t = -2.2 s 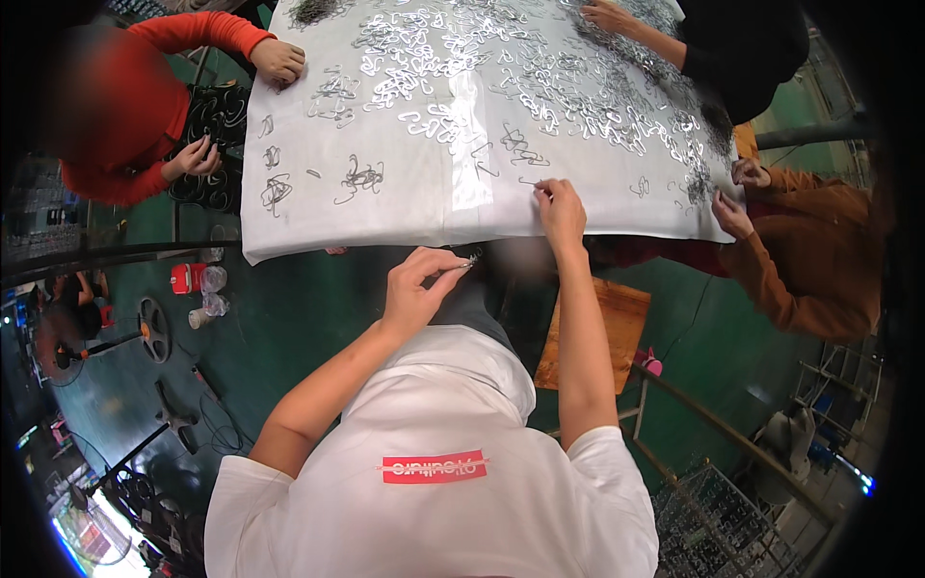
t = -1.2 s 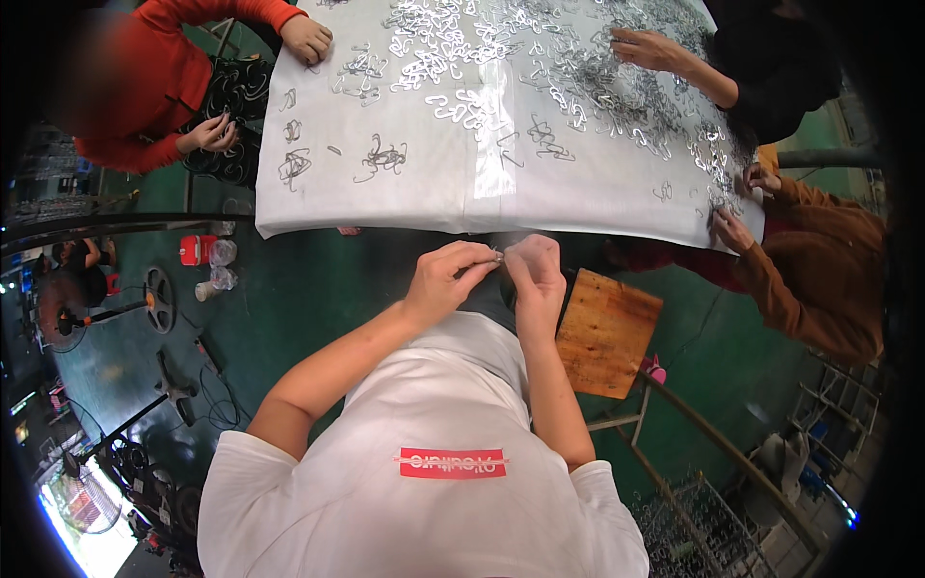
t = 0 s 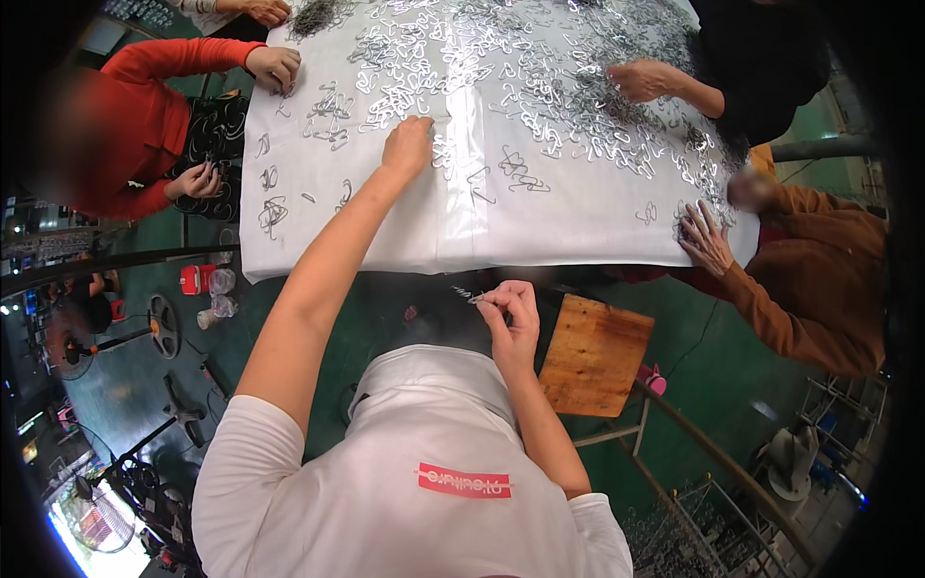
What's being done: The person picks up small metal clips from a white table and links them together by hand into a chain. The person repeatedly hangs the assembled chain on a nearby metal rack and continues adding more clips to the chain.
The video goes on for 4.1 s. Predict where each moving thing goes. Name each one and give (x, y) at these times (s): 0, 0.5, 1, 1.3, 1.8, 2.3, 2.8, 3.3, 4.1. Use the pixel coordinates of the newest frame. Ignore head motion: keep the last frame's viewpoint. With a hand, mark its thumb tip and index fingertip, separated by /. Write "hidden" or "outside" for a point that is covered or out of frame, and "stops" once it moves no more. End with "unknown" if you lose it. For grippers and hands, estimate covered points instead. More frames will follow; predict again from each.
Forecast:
silver metal clip: hidden hidden hidden (419, 158) (418, 157) (455, 272) hidden hidden hidden
thin dark wire hook: hidden hidden hidden hidden (483, 197) (483, 197) (482, 194) (478, 277) hidden
left hand: (425, 137)/(430, 124) (418, 143)/(423, 135) (421, 150)/(426, 145) (415, 163)/(409, 160) (416, 163)/(415, 160) (447, 277)/(446, 269) (450, 285)/(449, 278) (458, 287)/(457, 277) (426, 172)/(421, 166)
right hand: (481, 303)/(484, 299) (475, 310)/(478, 307) (476, 314)/(478, 309) (476, 312)/(478, 308) (469, 306)/(473, 302) (458, 294)/(463, 289) (492, 201)/(495, 198) (486, 271)/(487, 271) (479, 306)/(483, 303)

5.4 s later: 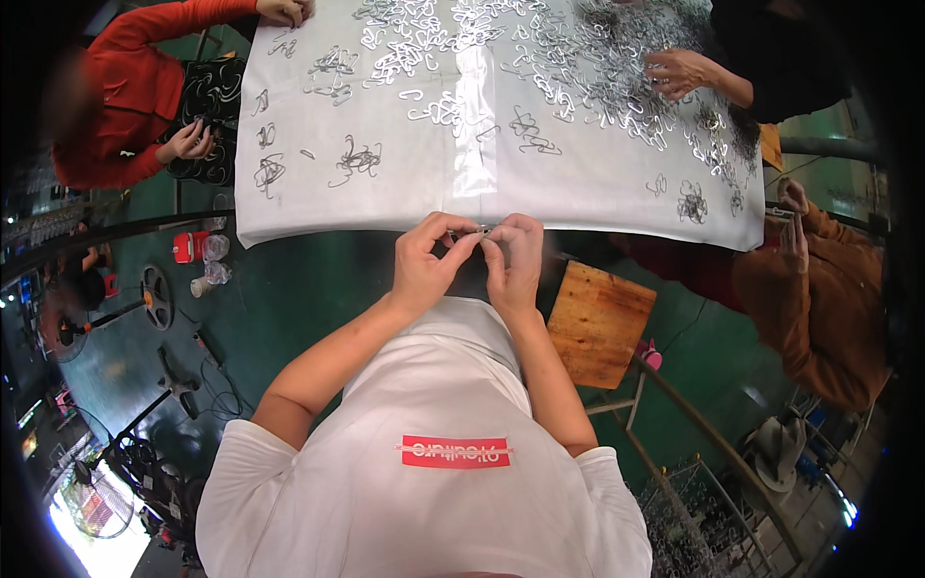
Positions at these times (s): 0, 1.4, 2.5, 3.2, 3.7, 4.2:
chain of linked metal clips: (483, 231) (494, 258) (482, 254) (471, 241) (467, 256) (480, 244)
left hand: (471, 237)/(471, 229) (479, 262)/(481, 252) (473, 128)/(476, 121) (471, 238)/(475, 231) (459, 261)/(464, 252) (471, 255)/(476, 244)
right hand: (485, 240)/(493, 236) (504, 263)/(506, 260) (484, 259)/(487, 252) (469, 251)/(477, 246) (531, 153)/(534, 149) (519, 129)/(517, 135)

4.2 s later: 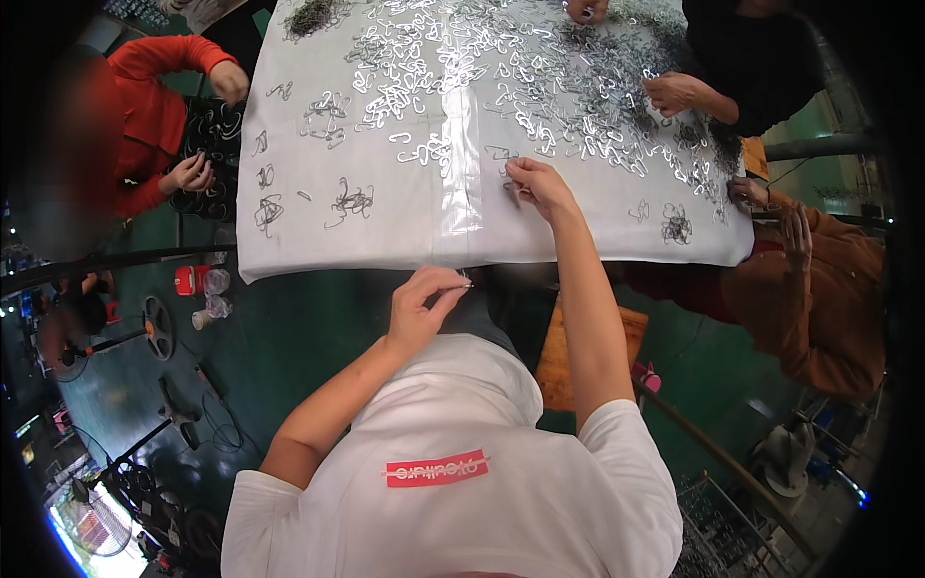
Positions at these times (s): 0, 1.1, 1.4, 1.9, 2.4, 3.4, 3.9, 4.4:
chain of linked metal clips: (467, 280) (483, 287) (491, 290) (486, 288) (483, 296) (489, 290) (493, 294) (496, 302)
silver metal clip: (400, 137) (400, 137) (405, 140) (406, 154) (479, 273) hidden hidden hidden
thin dark wire hook: hidden hidden hidden hidden hidden (496, 149) (520, 236) (502, 299)
left hand: (459, 291)/(464, 281) (422, 169)/(425, 159) (407, 140)/(399, 137) (409, 151)/(401, 147) (473, 271)/(477, 250) (479, 301)/(487, 291) (484, 299)/(488, 287) (485, 306)/(486, 296)
right hand: (503, 167)/(502, 173) (505, 297)/(508, 298) (501, 302)/(504, 303) (497, 302)/(500, 303) (488, 302)/(491, 305) (499, 146)/(502, 144) (521, 244)/(518, 241) (503, 303)/(506, 300)

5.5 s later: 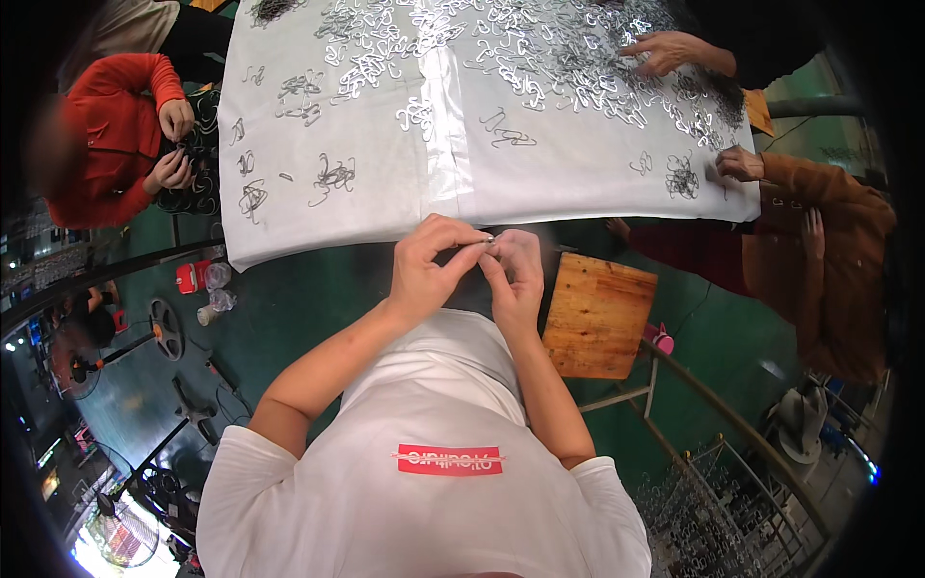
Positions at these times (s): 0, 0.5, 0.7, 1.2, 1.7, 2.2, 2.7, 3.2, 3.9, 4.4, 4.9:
chain of linked metal clips: (490, 243) (475, 248) (475, 254) (487, 243) (507, 244) (485, 252) (472, 241) (472, 232) (481, 234) (496, 262) (528, 260)
thin dark wire hook: hidden hidden (516, 139) (509, 201) (502, 248) hidden hidden hidden hidden hidden hidden
silver metal clip: hidden hidden hidden hidden hidden (412, 110) (394, 144) (448, 206) hidden hidden hidden
thin dark wire hook: hidden hidden hidden hidden hidden hidden hidden hidden hidden (502, 130) (554, 273)
left hand: (477, 245)/(480, 235) (471, 254)/(474, 243) (468, 257)/(471, 246) (467, 254)/(470, 242) (480, 258)/(485, 249) (411, 122)/(409, 104) (390, 142)/(388, 137) (438, 208)/(438, 188) (469, 249)/(478, 233) (480, 269)/(481, 258) (523, 273)/(528, 263)
right hand: (481, 257)/(486, 251) (529, 153)/(533, 147) (522, 141)/(529, 139) (510, 209)/(505, 207) (504, 247)/(504, 244) (482, 270)/(486, 265) (472, 253)/(475, 248) (472, 249)/(476, 243) (508, 187)/(507, 182) (507, 140)/(507, 139) (564, 268)/(567, 261)

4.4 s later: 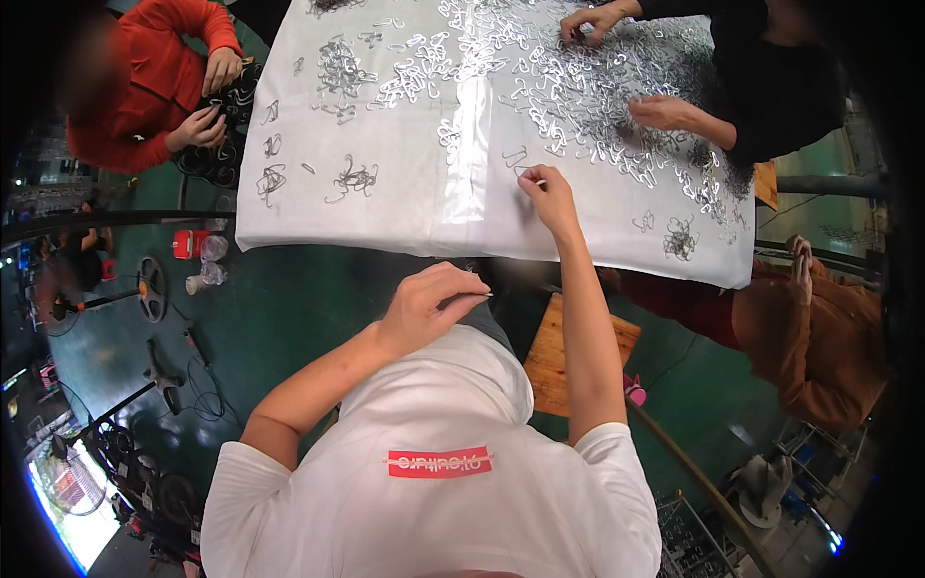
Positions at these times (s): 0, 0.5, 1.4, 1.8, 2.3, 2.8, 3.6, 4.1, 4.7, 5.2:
chain of linked metal clips: (488, 295) (519, 299) (518, 350) (432, 478) outside outside outside outside outside outside
thin dark wire hook: (520, 172) (546, 313) hidden hidden hidden hidden hidden hidden hidden hidden
left hand: (479, 299)/(482, 288) (518, 309)/(524, 300) (474, 308)/(496, 313) (469, 369)/(474, 375) (481, 469)/(482, 471) (473, 495)/(473, 495) (468, 496)/(467, 497) (468, 493)/(468, 495) (461, 469)/(462, 471) (461, 462)/(462, 465)
right hand: (523, 182)/(523, 181) (557, 310)/(560, 305) (549, 528)/(558, 532) outside outside unknown

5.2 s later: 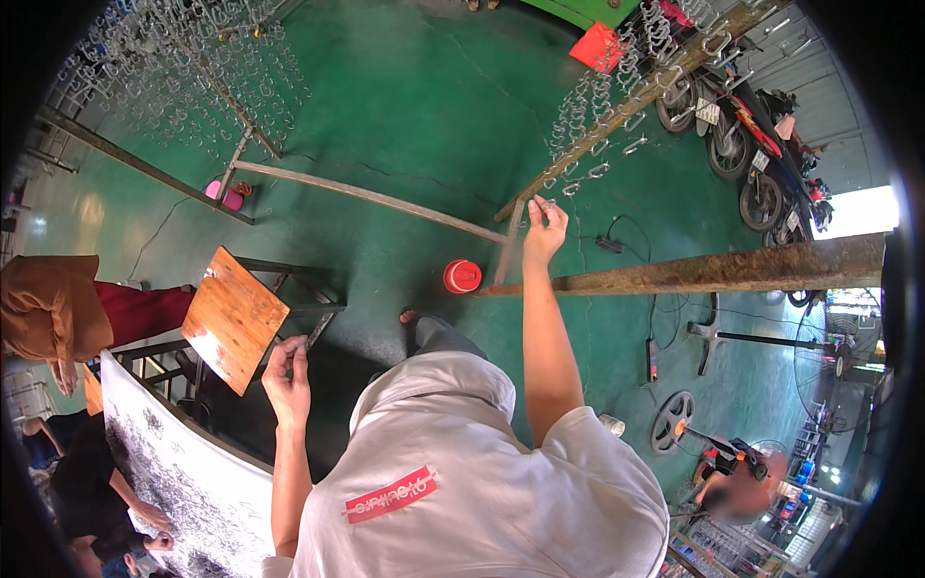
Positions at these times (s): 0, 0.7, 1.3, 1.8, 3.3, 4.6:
chain of linked metal clips: (600, 169) (617, 136) (616, 128) (620, 125) hidden hidden
short chain of metal clips: hidden hidden hidden (538, 218) (195, 481) (163, 495)
left hand: (300, 349)/(301, 341) (305, 366)/(305, 356) (303, 372)/(303, 363) (308, 371)/(309, 362) (310, 508)/(299, 514) (291, 523)/(287, 534)
right hand: (530, 203)/(537, 199) (528, 219)/(536, 217) (528, 195)/(535, 194) (539, 217)/(546, 218) (162, 463)/(161, 467) (154, 486)/(148, 491)

